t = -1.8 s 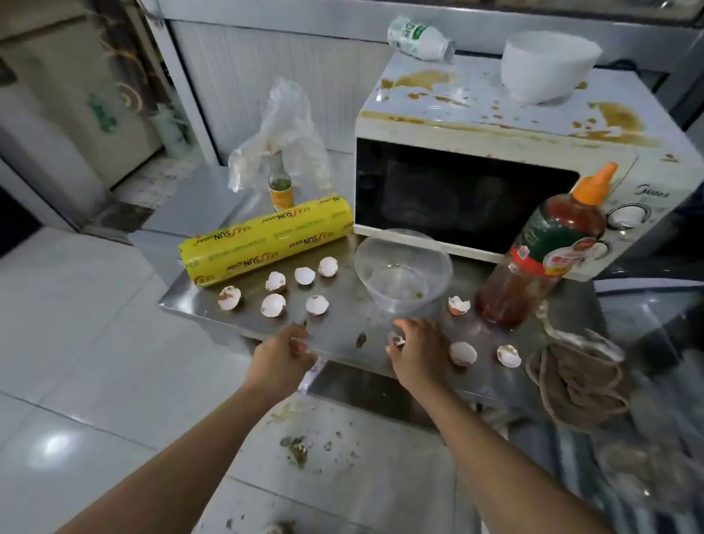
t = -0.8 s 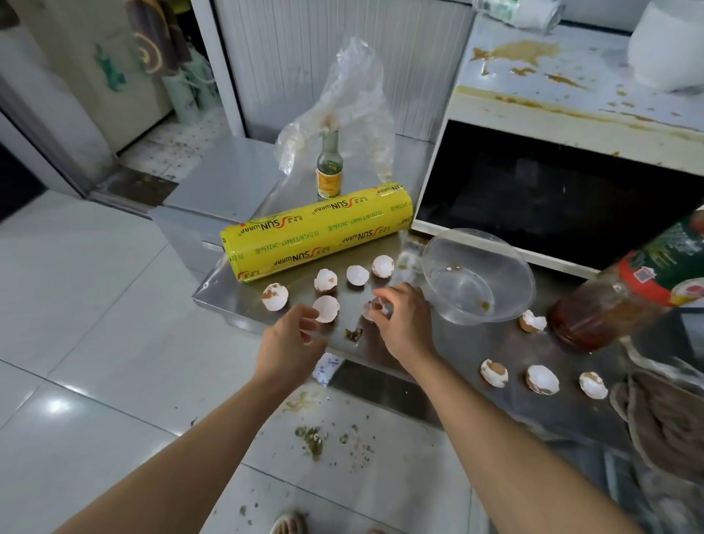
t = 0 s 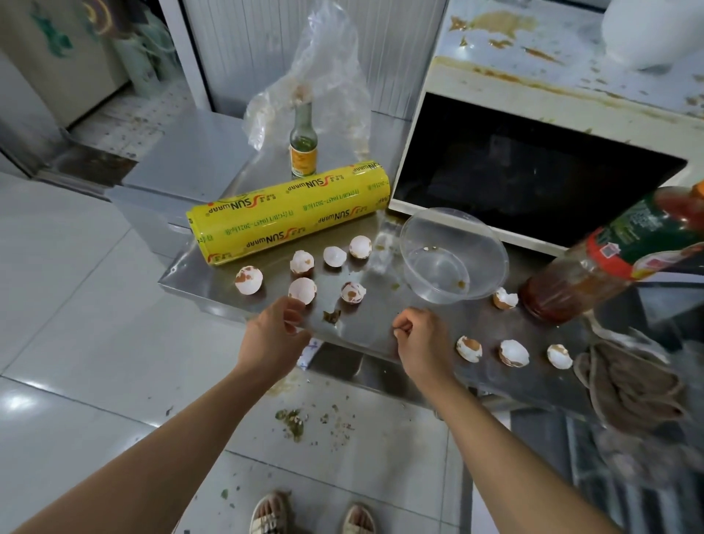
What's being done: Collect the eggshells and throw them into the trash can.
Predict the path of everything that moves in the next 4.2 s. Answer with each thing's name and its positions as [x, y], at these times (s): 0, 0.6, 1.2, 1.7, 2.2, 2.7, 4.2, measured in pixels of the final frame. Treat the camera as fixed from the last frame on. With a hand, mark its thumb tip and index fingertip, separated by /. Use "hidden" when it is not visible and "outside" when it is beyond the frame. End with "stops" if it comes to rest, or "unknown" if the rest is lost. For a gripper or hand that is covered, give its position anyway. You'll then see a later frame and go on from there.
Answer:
dark food scrap: [331, 316] [331, 316] [333, 315] [335, 318] [336, 290] hidden hidden
left hand: [311, 328]/[306, 307] [309, 326]/[307, 308] [332, 313]/[325, 298] [328, 314]/[335, 315] [332, 289]/[336, 288] [340, 278]/[347, 266] [325, 299]/[306, 269]
right hand: [399, 331]/[393, 331] [395, 302]/[385, 294] [407, 309]/[410, 311] [398, 303]/[394, 305] [377, 286]/[369, 284] [390, 299]/[384, 290] [340, 302]/[352, 274]

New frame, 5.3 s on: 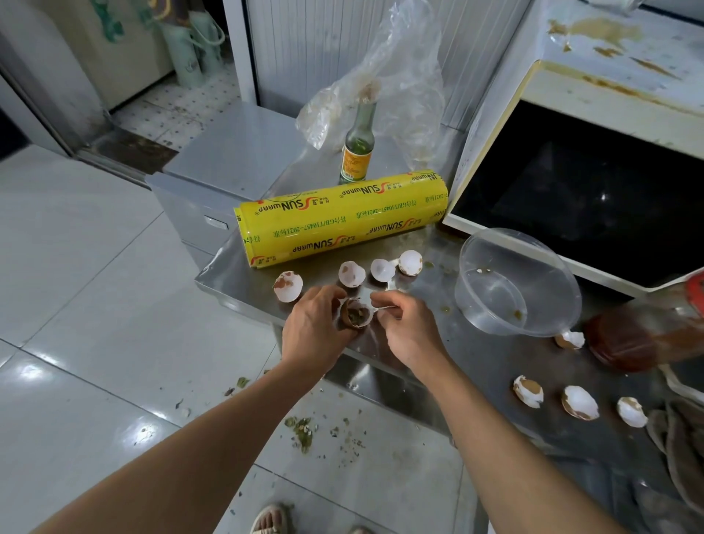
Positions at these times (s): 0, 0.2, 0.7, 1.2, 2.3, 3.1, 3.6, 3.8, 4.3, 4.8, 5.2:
eggshell half with dark residue: [355, 315] [355, 314] [350, 314] [294, 280] [301, 288] [319, 285] [322, 284] [329, 289] [329, 286] [319, 291] [320, 293]
left hand: [357, 326]/[343, 295] [363, 328]/[351, 291] [356, 326]/[348, 295] [306, 294]/[297, 264] [318, 296]/[310, 274] [335, 306]/[322, 262] [326, 306]/[324, 265] [333, 309]/[325, 263] [335, 303]/[327, 270] [329, 310]/[320, 277] [331, 314]/[323, 280]
right hand: [384, 311]/[370, 292] [389, 314]/[366, 296] [392, 314]/[364, 297] [378, 304]/[361, 286] [375, 286]/[380, 262] [383, 291]/[387, 268] [382, 295]/[384, 271] [383, 296]/[384, 272] [350, 296]/[356, 286] [320, 296]/[332, 279] [322, 298]/[329, 281]

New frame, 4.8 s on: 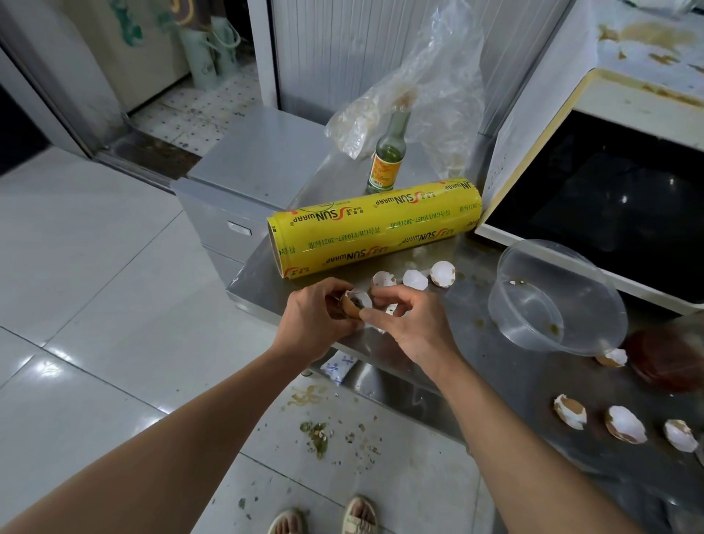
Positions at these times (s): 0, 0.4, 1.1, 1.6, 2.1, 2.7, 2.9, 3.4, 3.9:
eggshell half with dark residue: [355, 304] [357, 307] [346, 291] [356, 286] [357, 285] [346, 287] [340, 289] [315, 326] [314, 355]
brown eggshell half: [383, 281] [383, 281] [385, 283] [443, 269] [424, 278] [443, 274] [434, 279] [384, 299] [374, 312]
left hand: [364, 323]/[353, 289] [366, 328]/[357, 292] [352, 309]/[344, 276] [362, 304]/[354, 273] [363, 303]/[355, 273] [354, 305]/[345, 274] [349, 309]/[340, 278] [323, 345]/[313, 313] [322, 373]/[313, 343]
right hand: [356, 309]/[367, 291] [358, 312]/[365, 293] [369, 293]/[383, 256] [425, 280]/[442, 256] [412, 289]/[423, 266] [436, 282]/[439, 268] [426, 286]/[430, 266] [374, 308]/[378, 279] [366, 318]/[367, 289]

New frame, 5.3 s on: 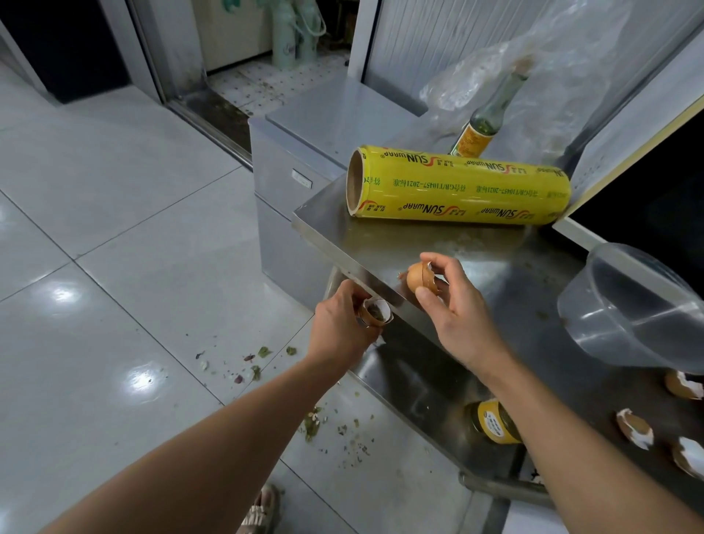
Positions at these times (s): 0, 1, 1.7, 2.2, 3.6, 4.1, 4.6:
eggshell half with dark residue: [374, 313] [372, 309] [475, 336] [596, 371] [642, 398] [675, 419] outside
brown eggshell half: [421, 279] [410, 290] [589, 363] outside outside outside outside
left hand: [383, 325]/[368, 297] [379, 323]/[364, 298] [486, 361]/[475, 310] [598, 400]/[598, 358] [635, 417]/[648, 388] [669, 439]/[681, 412] outside
right hand: [416, 285]/[417, 254] [407, 298]/[406, 264] [568, 372]/[580, 327] outside [689, 456]/outside outside outside

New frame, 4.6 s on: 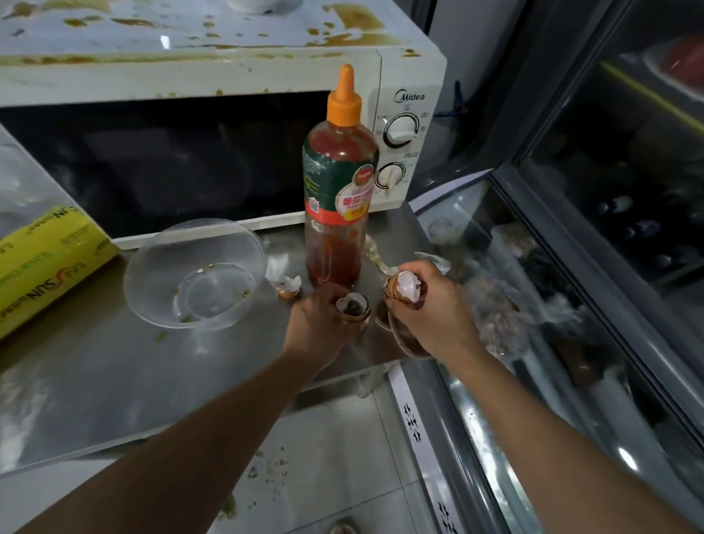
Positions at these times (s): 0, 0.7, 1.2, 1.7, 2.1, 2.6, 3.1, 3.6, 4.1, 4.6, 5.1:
eggshell half with dark residue: [352, 307] [329, 312] [279, 323] [214, 337] [207, 344] [209, 351] [220, 353] [243, 355] [244, 349] stops
brown eggshell half: [405, 287] [393, 285] [340, 290] [290, 276] [283, 285] [284, 294] [287, 306] [293, 328] [280, 337] [278, 335] [283, 328]
left hand: [366, 322]/[349, 296] [339, 324]/[326, 300] [291, 339]/[273, 315] [231, 350]/[209, 323] [222, 359]/[202, 330] [226, 366]/[205, 340] [234, 368]/[215, 341] [253, 371]/[239, 343] [257, 370]/[237, 340] [259, 368]/[245, 337] [257, 362]/[244, 337]
right hand: [386, 299]/[397, 274] [375, 299]/[387, 269] [323, 306]/[332, 271] [282, 291]/[287, 260] [283, 297]/[283, 274] [272, 312]/[282, 279] [274, 322]/[282, 292] [282, 347]/[279, 316] [268, 361]/[265, 326] [266, 359]/[261, 325] [271, 353]/[264, 317]

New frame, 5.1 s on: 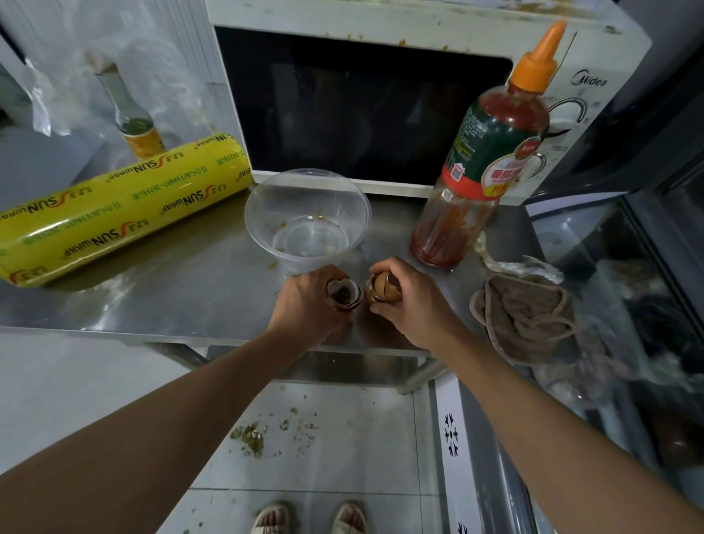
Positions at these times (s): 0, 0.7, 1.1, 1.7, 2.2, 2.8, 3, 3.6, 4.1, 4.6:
eggshell half with dark residue: [343, 293] [410, 270] [428, 344] hidden hidden hidden hidden hidden hidden hidden
brown eggshell half: [385, 287] [509, 291] [642, 494] hidden hidden hidden hidden hidden hidden hidden
left hand: [355, 310]/[347, 285] [415, 302]/[420, 262] [420, 407]/[455, 359] unknown
right hand: [368, 307]/[370, 271] [467, 312]/[487, 252] [541, 491]/[611, 407] unknown

